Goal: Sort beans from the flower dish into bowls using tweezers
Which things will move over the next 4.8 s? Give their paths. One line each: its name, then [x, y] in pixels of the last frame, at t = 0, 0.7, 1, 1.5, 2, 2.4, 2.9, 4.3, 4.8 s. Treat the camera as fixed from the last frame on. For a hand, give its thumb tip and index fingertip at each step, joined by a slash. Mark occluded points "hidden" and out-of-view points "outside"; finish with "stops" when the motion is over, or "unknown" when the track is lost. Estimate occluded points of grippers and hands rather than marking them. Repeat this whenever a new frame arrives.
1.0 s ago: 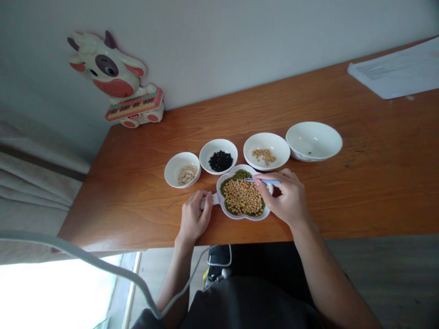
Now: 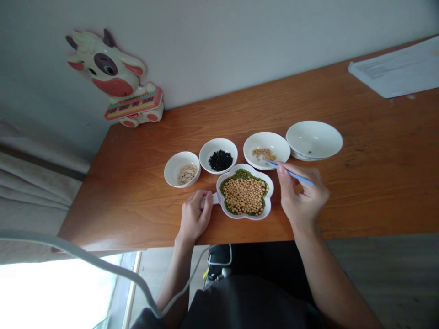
blue tweezers: [290, 174] [259, 184] [257, 185] [257, 184] [256, 184] [256, 184] [255, 183] [259, 183] [255, 183]
right hand: [279, 172]/[276, 164] [253, 184]/[248, 180] [251, 185]/[246, 181] [251, 184]/[246, 181] [250, 185]/[246, 181] [250, 185]/[245, 181] [250, 185]/[245, 180] [254, 182]/[249, 179] [250, 184]/[244, 180]

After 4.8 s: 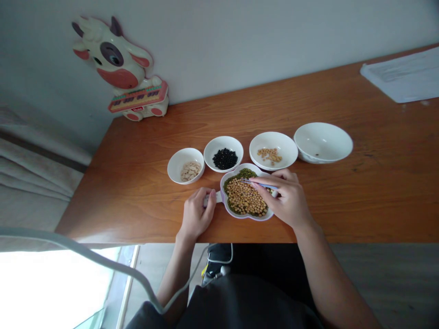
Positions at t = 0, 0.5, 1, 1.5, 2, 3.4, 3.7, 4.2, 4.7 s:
blue tweezers: [261, 184] [262, 184] [261, 183] [280, 181] [266, 182] [287, 181] [270, 185] stops
left hand: [214, 193]/[215, 199] [214, 192]/[215, 199] [214, 192]/[215, 199] [214, 192]/[214, 199] [214, 192]/[214, 199] [214, 193]/[216, 197] [216, 191]/[220, 194] [222, 192]/[220, 199] [223, 189]/[220, 198]
right hand: [255, 184]/[249, 179] [257, 183]/[251, 180] [256, 183]/[251, 179] [272, 179]/[269, 172] [262, 180]/[258, 176] [277, 179]/[274, 171] [263, 184]/[259, 181] stops

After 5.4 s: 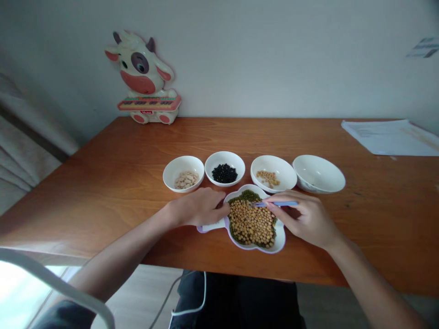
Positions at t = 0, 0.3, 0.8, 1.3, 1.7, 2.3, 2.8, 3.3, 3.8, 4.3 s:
blue tweezers: [276, 204] [271, 196] [273, 200] [269, 202] [269, 203] [268, 204] [269, 203] [307, 172] [273, 199] [269, 201]
left hand: [233, 204]/[218, 214] [231, 207]/[216, 214] [229, 201]/[226, 204] [229, 201]/[232, 203] stops
right hand: [270, 205]/[264, 205] [265, 198]/[259, 199] [267, 201]/[262, 201] [261, 204]/[257, 203] [262, 203]/[256, 204] [260, 205]/[255, 204] [259, 204]/[254, 204] [295, 176]/[289, 170] [266, 203]/[259, 200] [263, 203]/[256, 200]

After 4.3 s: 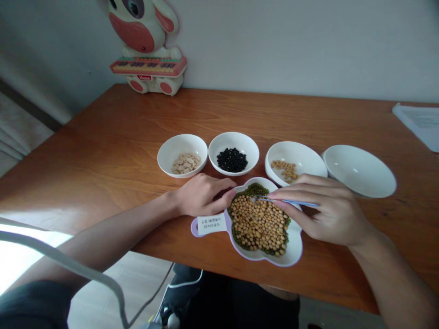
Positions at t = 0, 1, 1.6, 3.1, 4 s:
blue tweezers: [287, 201] [341, 171] [288, 200] [282, 200] [317, 186]
right hand: [277, 202]/[270, 197] [317, 173]/[315, 165] [276, 199]/[270, 197] [273, 198]/[267, 197] [300, 184]/[295, 177]

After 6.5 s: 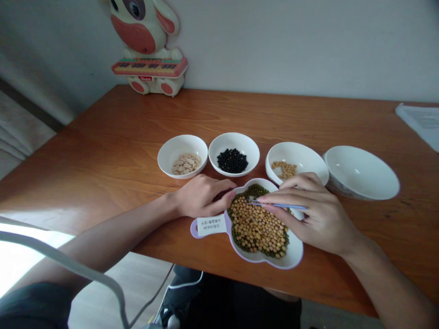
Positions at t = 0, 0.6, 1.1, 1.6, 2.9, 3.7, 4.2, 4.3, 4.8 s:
blue tweezers: [279, 205] [349, 167] [279, 202] [276, 203] [274, 205] [283, 200] [319, 182] [294, 198] [275, 206]
right hand: [267, 203]/[262, 202] [326, 170]/[325, 152] [269, 200]/[263, 197] [266, 201]/[259, 198] [263, 204]/[256, 201] [274, 197]/[264, 193] [302, 183]/[294, 174] [282, 194]/[274, 191] [265, 203]/[256, 201]

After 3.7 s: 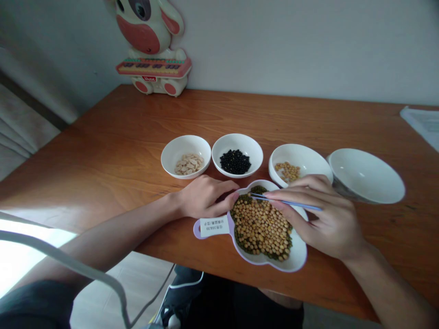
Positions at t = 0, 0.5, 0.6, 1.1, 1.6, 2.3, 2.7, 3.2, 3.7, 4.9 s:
blue tweezers: [287, 202] [324, 185] [297, 200] [278, 208] [327, 185] [278, 208] [272, 210] [339, 180] [288, 205] [276, 207]
right hand: [277, 199]/[268, 195] [306, 186]/[299, 176] [286, 196]/[278, 193] [268, 205]/[259, 203] [305, 184]/[302, 175] [266, 207]/[259, 203] [260, 208]/[252, 204] [314, 183]/[311, 165] [276, 202]/[268, 199] [266, 204]/[257, 202]

